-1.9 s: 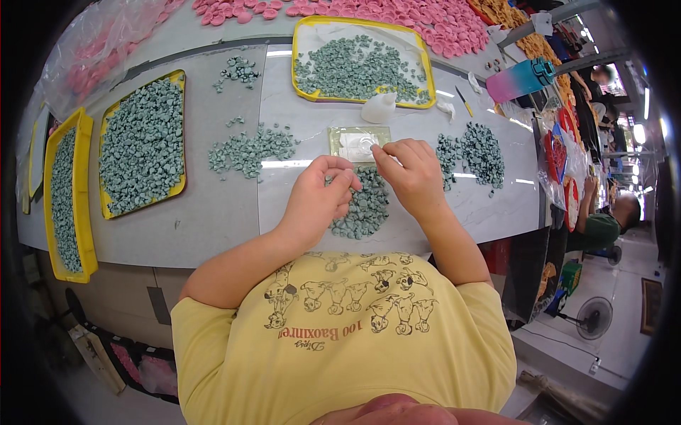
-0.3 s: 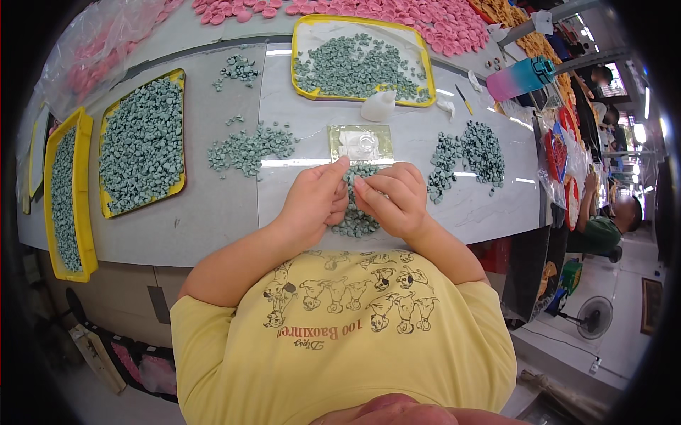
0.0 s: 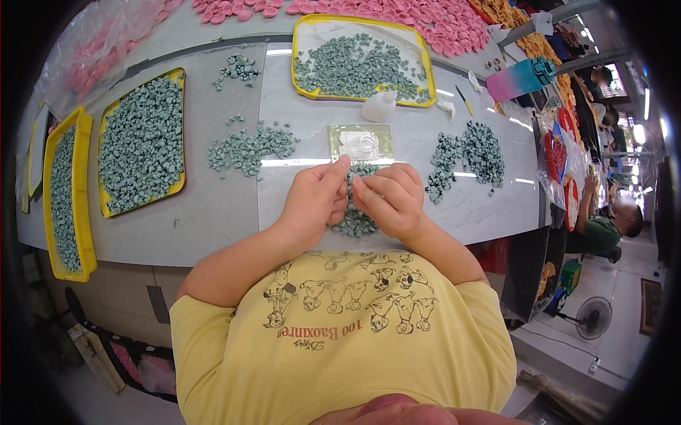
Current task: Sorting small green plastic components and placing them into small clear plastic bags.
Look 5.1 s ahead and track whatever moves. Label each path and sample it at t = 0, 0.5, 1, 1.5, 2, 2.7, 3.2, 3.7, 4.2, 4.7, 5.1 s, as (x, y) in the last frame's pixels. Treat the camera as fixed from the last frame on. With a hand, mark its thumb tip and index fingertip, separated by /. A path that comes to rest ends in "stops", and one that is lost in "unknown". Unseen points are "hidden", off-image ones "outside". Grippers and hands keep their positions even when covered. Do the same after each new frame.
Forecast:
small green plastic cap: hidden hidden hidden (423, 172) (375, 176) (379, 171) (372, 147) (371, 154) (366, 160) (356, 170) (353, 172)
left hand: (346, 158)/(336, 188) (350, 159)/(349, 189) (353, 174)/(359, 173) (353, 166)/(364, 172) (367, 178)/(371, 186) (365, 178)/(372, 182) (355, 171)/(355, 174) (348, 163)/(353, 172) (344, 159)/(348, 174) (347, 158)/(334, 186) (348, 159)/(336, 187)
right hand: (358, 190)/(359, 183) (376, 184)/(373, 173) (441, 177)/(438, 172) (432, 180)/(428, 171) (380, 187)/(382, 171) (387, 176)/(387, 169) (383, 164)/(378, 153) (380, 157)/(379, 158) (373, 168)/(375, 165) (368, 181)/(368, 172) (362, 189)/(365, 177)

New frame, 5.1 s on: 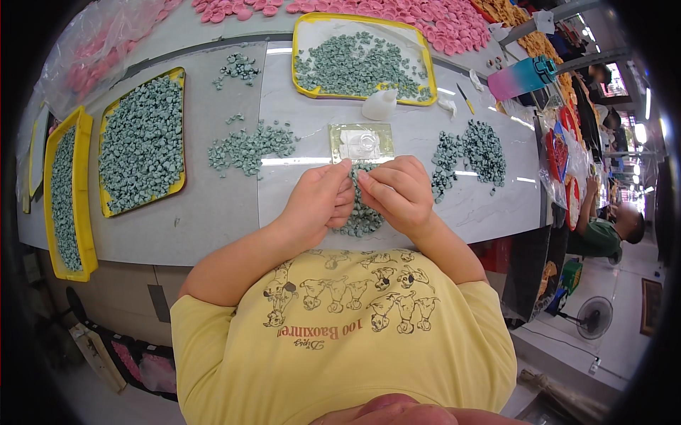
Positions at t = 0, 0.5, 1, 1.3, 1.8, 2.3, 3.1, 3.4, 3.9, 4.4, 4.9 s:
small green plastic cap: hidden hidden hidden (435, 159) (373, 171) (373, 166) (368, 147) (370, 155) (360, 168) (352, 173) (361, 179)
left hand: (348, 159)/(336, 187) (348, 161)/(347, 189) (355, 170)/(354, 191) (352, 168)/(358, 173) (359, 170)/(368, 183) (355, 173)/(364, 179) (350, 168)/(352, 164) (344, 161)/(344, 176) (342, 155)/(333, 186) (345, 158)/(338, 187) (353, 166)/(354, 190)
right hand: (362, 189)/(365, 177) (362, 189)/(364, 179) (442, 161)/(438, 153) (441, 163)/(438, 157) (384, 178)/(382, 161) (384, 172)/(382, 163) (381, 159)/(377, 148) (376, 160)/(376, 157) (368, 175)/(372, 170) (358, 187)/(362, 179) (365, 192)/(369, 182)

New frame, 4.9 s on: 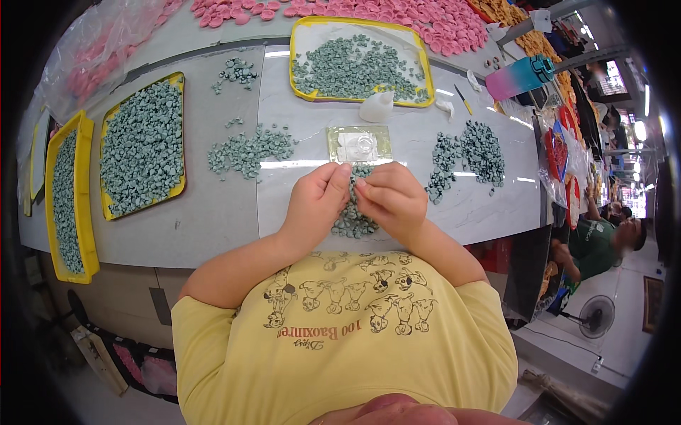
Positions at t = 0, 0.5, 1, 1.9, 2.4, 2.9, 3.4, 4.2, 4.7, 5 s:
small green plastic cap: hidden (434, 158) (395, 156) (369, 148) (362, 148) (361, 160) (354, 169) (344, 180) stops
left hand: (345, 167)/(347, 191) (351, 179)/(357, 187) (349, 170)/(359, 180) (354, 176)/(357, 175) (343, 166)/(349, 173) (337, 158)/(341, 181) (340, 159)/(328, 187) (340, 163)/(319, 194) (336, 162)/(320, 196) (332, 164)/(332, 194)
right hand: (358, 193)/(361, 183) (441, 161)/(436, 152) (401, 164)/(400, 150) (380, 162)/(376, 149) (373, 161)/(369, 148) (372, 162)/(369, 163) (363, 176)/(367, 170) (354, 192)/(354, 182) (349, 190)/(349, 186) (350, 186)/(355, 182)

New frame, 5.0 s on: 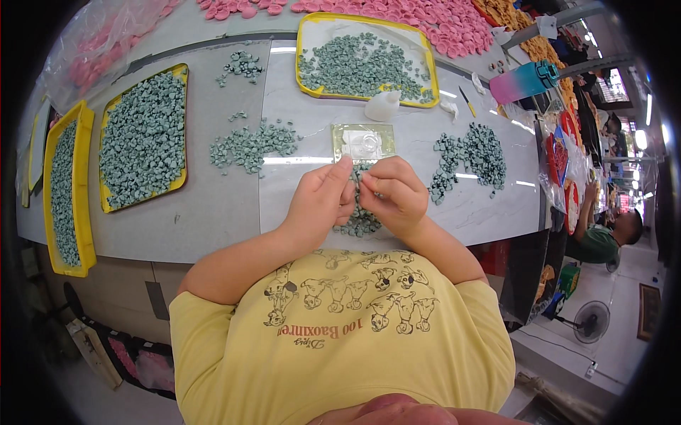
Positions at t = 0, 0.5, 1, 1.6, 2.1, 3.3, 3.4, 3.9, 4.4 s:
small green plastic cap: (356, 175) (368, 173) (376, 164) hidden hidden hidden hidden hidden hidden
pile of dark green plastic caps: (471, 157) (471, 157) (471, 157) (471, 157) (471, 157) (471, 157) (471, 157) (537, 183) (525, 190)
left hand: (345, 161)/(343, 192) (358, 173)/(355, 193) (365, 163)/(364, 187) (341, 196)/(344, 195) (400, 241)/(402, 233) (503, 226)/(500, 226) (500, 221)/(494, 225) (487, 198)/(485, 219) (493, 220)/(492, 232)
right hand: (361, 184)/(367, 181) (370, 181)/(373, 175) (383, 176)/(387, 167) (409, 181)/(405, 173) (474, 193)/(474, 185) (515, 237)/(521, 230) (511, 231)/(515, 222) (512, 213)/(535, 189) (555, 176)/(556, 167)

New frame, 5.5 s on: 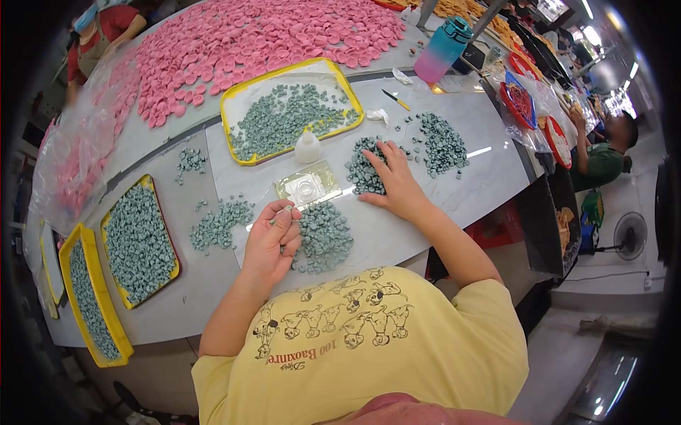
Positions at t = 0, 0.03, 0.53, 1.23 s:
pile of dark green plastic caps: (378, 165) (375, 165) (341, 166) (341, 166)
left hand: (284, 210)/(287, 205) (280, 210)/(283, 204) (247, 205)/(250, 210) (234, 213)/(238, 221)
right hand: (366, 196)/(369, 154) (361, 195)/(364, 154) (363, 204)/(367, 182) (310, 199)/(303, 194)

